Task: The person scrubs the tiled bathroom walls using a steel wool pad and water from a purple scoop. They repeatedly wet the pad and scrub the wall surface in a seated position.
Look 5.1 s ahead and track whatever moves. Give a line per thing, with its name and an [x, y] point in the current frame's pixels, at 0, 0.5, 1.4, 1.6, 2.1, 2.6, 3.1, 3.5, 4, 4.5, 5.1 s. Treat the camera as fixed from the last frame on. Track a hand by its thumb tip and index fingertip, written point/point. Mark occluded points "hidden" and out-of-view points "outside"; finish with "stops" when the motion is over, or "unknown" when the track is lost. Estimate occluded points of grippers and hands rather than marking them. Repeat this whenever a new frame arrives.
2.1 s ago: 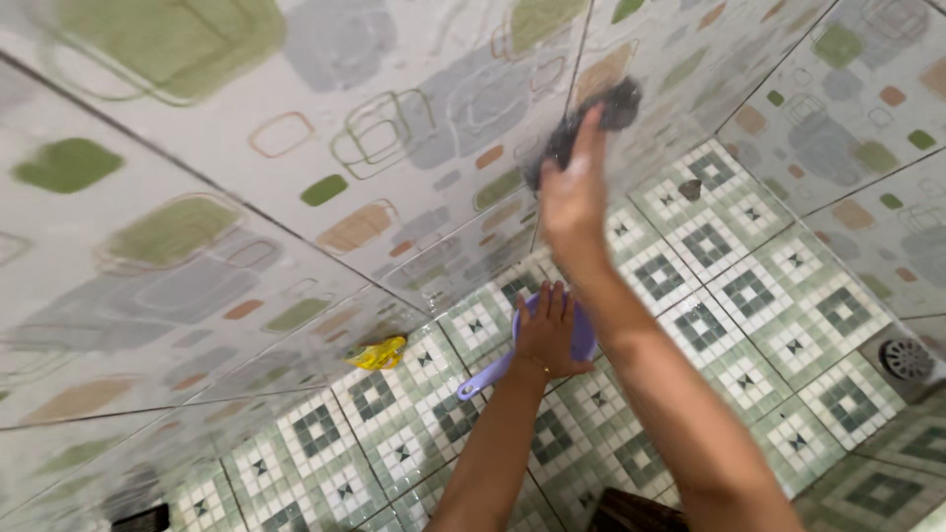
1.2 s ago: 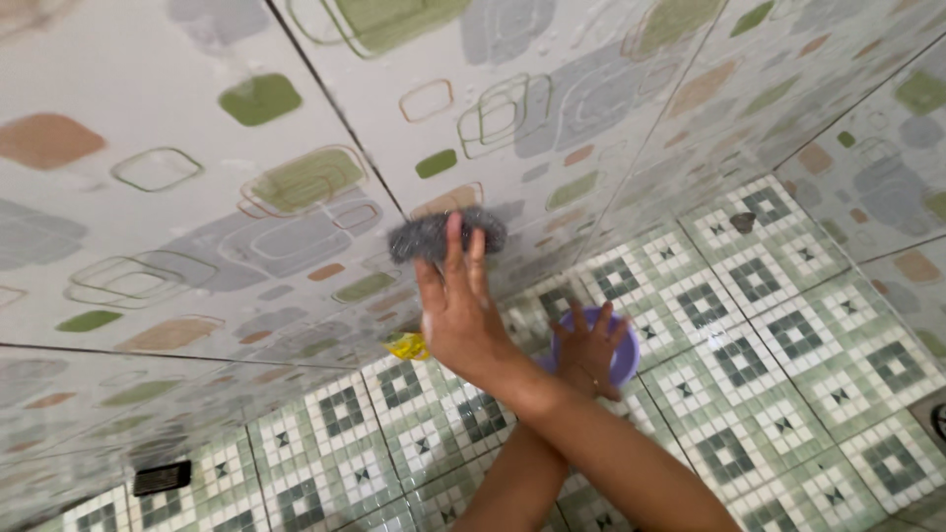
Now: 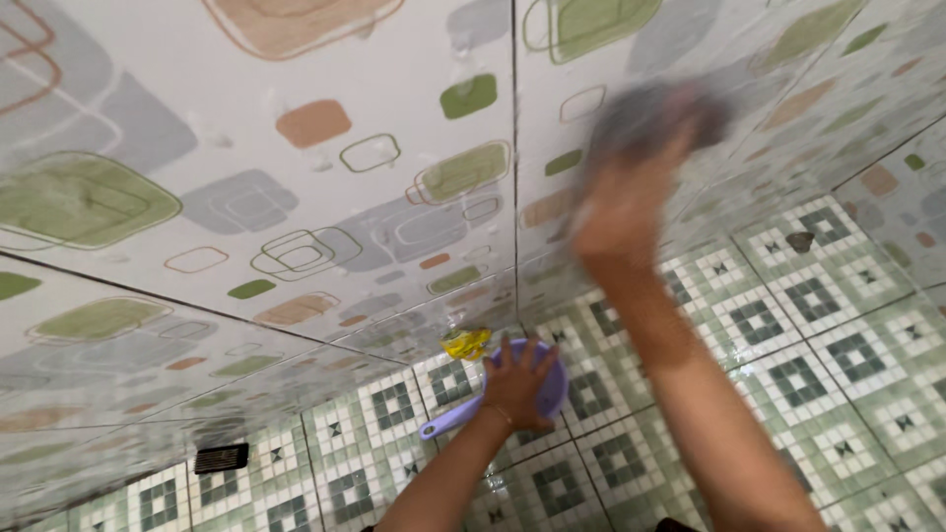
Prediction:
gray steel wool pad: [655, 121] [587, 127] [487, 63] [393, 125] [776, 77] [552, 213] [542, 252] [591, 231] [529, 279] [683, 215] [503, 298]
purple plastic water scoop: [526, 380] [497, 385] [498, 382] [497, 383] [494, 385] [495, 380] [492, 383] [497, 378] stops
left hand: [549, 431]/[555, 348] [524, 432]/[523, 358] [519, 437]/[502, 350] [517, 438]/[513, 351] [515, 440]/[513, 347] [518, 435]/[503, 344] [533, 415]/[513, 353] stops
right hand: [612, 175]/[643, 128] [488, 188]/[541, 143] [432, 199]/[453, 127] [380, 238]/[355, 157] [668, 123]/[731, 73] [519, 263]/[554, 235] [494, 282]/[531, 249] [541, 255]/[588, 225] [481, 303]/[525, 273] [650, 219]/[689, 201] [466, 332]/[495, 298]

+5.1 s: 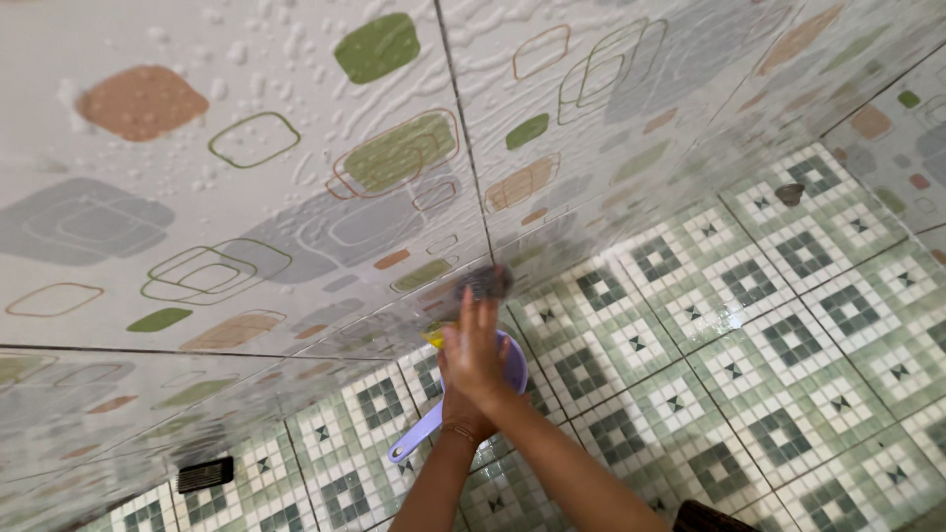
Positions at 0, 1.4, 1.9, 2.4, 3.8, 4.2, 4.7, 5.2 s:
gray steel wool pad: [482, 284] [716, 153] [484, 290] [655, 205] [524, 286] [570, 265] [579, 270] [583, 273]
left hand: [529, 399]/[505, 339] [527, 397]/[504, 336] [529, 401]/[503, 338] [528, 395]/[504, 335] [518, 396]/[501, 358] [514, 388]/[506, 337] stops
right hand: [445, 324]/[473, 285] [679, 161]/[719, 141] [450, 327]/[484, 291] [638, 205]/[662, 194] [501, 292]/[524, 269] [555, 271]/[570, 236] [584, 256]/[581, 247] [587, 272]/[581, 269]

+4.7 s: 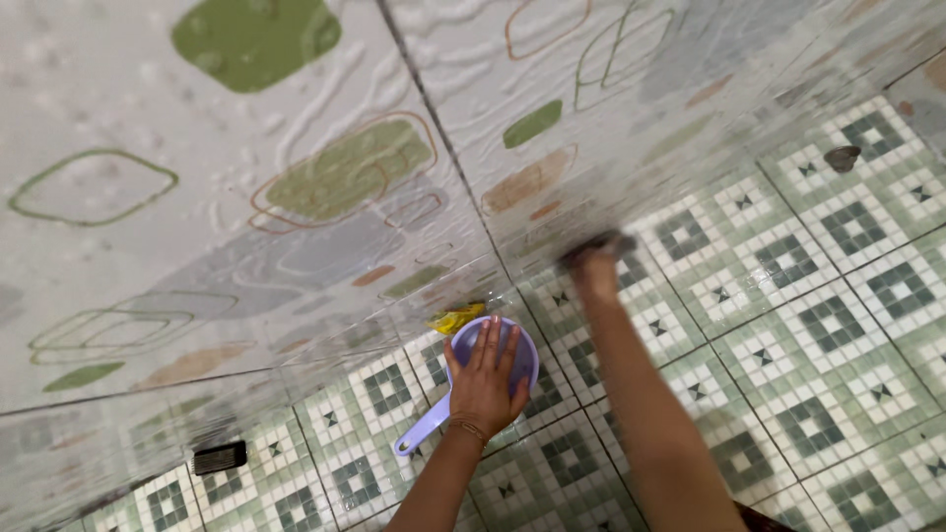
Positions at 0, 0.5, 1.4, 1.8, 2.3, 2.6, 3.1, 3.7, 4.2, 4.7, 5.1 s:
gray steel wool pad: [596, 248] [600, 251] [599, 246] [551, 264] [537, 248] [410, 295] [499, 257] [488, 348] [489, 341] [561, 234] [286, 343]
left hand: [525, 381]/[515, 328] [523, 383]/[512, 329] [523, 379]/[512, 325] [523, 380]/[511, 327] [522, 382]/[509, 331] [527, 378]/[512, 329] [523, 395]/[504, 338] [455, 380]/[435, 339] [461, 359]/[456, 328] [461, 358]/[458, 327] [459, 387]/[455, 356]
right hand: [601, 234]/[598, 222] [604, 250]/[597, 246] [590, 246]/[596, 242] [546, 265]/[555, 252] [537, 253]/[562, 235] [406, 336]/[410, 324] [492, 279]/[508, 246] [489, 361]/[486, 343] [482, 360]/[486, 339] [547, 246]/[597, 204] [285, 392]/[253, 370]

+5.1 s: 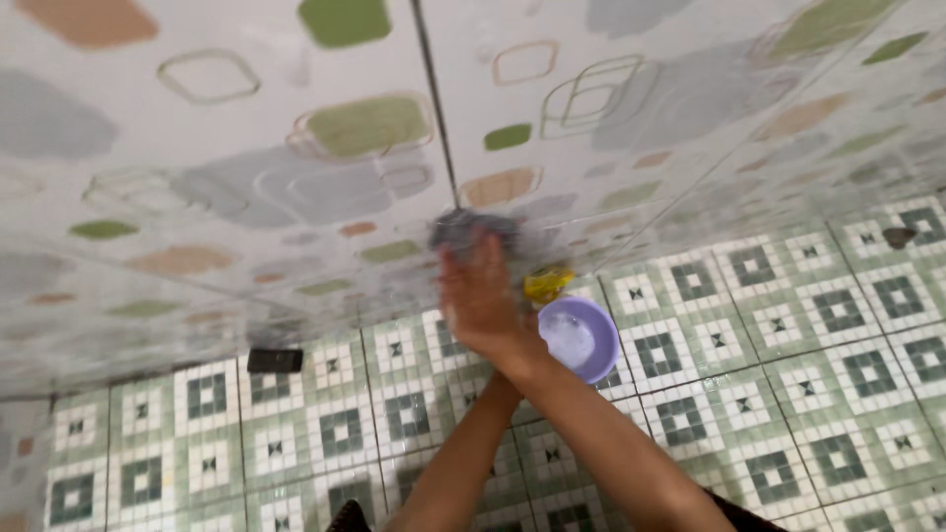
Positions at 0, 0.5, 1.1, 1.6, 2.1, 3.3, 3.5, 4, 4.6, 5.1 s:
gray steel wool pad: [475, 232] [789, 150] [389, 227] [838, 97] [433, 158] [433, 98] [288, 130] outside outside hidden
purple plastic water scoop: [575, 340] [540, 357] [483, 366] stops
left hand: [542, 343]/[542, 315] [505, 361]/[499, 334] [454, 366]/[438, 339] [526, 402]/[476, 331] [524, 398]/[477, 333] [519, 407]/[473, 333] [520, 408]/[473, 335] [520, 407]/[474, 334] [519, 406]/[478, 328] [502, 411]/[460, 331]
right hand: [444, 281]/[452, 242] [702, 179]/[781, 158] [395, 282]/[373, 257] [726, 130]/[836, 104] [375, 227]/[376, 169] [379, 188]/[390, 131] [330, 217]/[270, 185] outside [539, 52]/outside outside

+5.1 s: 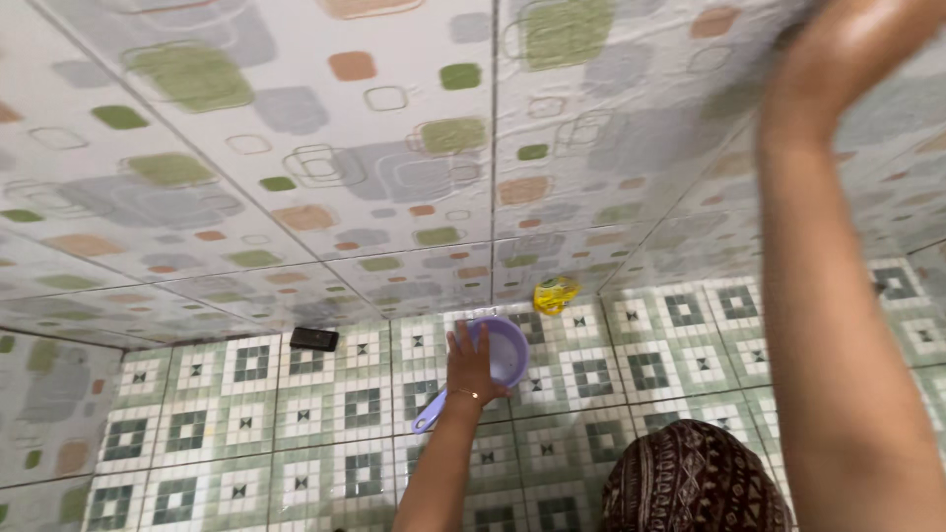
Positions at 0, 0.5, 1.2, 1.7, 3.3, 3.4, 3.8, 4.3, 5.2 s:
gray steel wool pad: hidden hidden [441, 124] [482, 71] hidden [329, 66] [335, 252] hidden hidden
purple plastic water scoop: [491, 352] [491, 355] [490, 355] [486, 355] [486, 353] [486, 357] [421, 370] [397, 378] [400, 371]
left hand: [508, 395]/[479, 322] [492, 397]/[455, 338] [480, 392]/[475, 343] [474, 383]/[483, 350] [472, 391]/[448, 342] [468, 390]/[446, 341] [404, 405]/[382, 359] [421, 425]/[378, 351] [433, 410]/[390, 347]

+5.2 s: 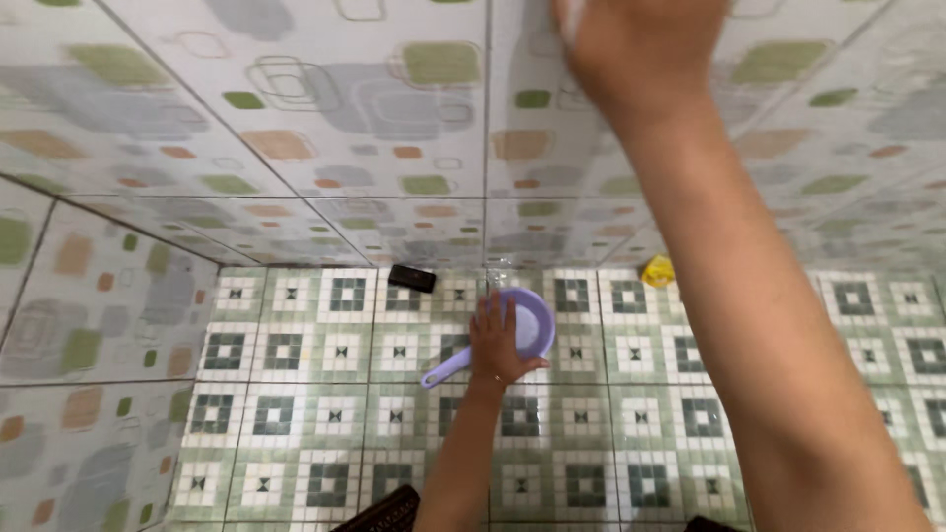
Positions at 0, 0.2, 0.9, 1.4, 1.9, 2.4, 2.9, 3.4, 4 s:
gray steel wool pad: hidden [569, 120] [709, 197] [648, 190] [624, 190] [655, 166] [616, 189] [837, 226] [769, 241]
left hand: [548, 369]/[508, 299] [554, 357]/[512, 292] [553, 349]/[518, 294] stops
right hand: [560, 39]/outside [549, 168]/[546, 135] [632, 211]/[693, 192] [597, 223]/[609, 197] [578, 228]/[583, 196] [596, 207]/[619, 165] [546, 218]/[597, 182] [767, 234]/[827, 223] [721, 247]/[771, 239]

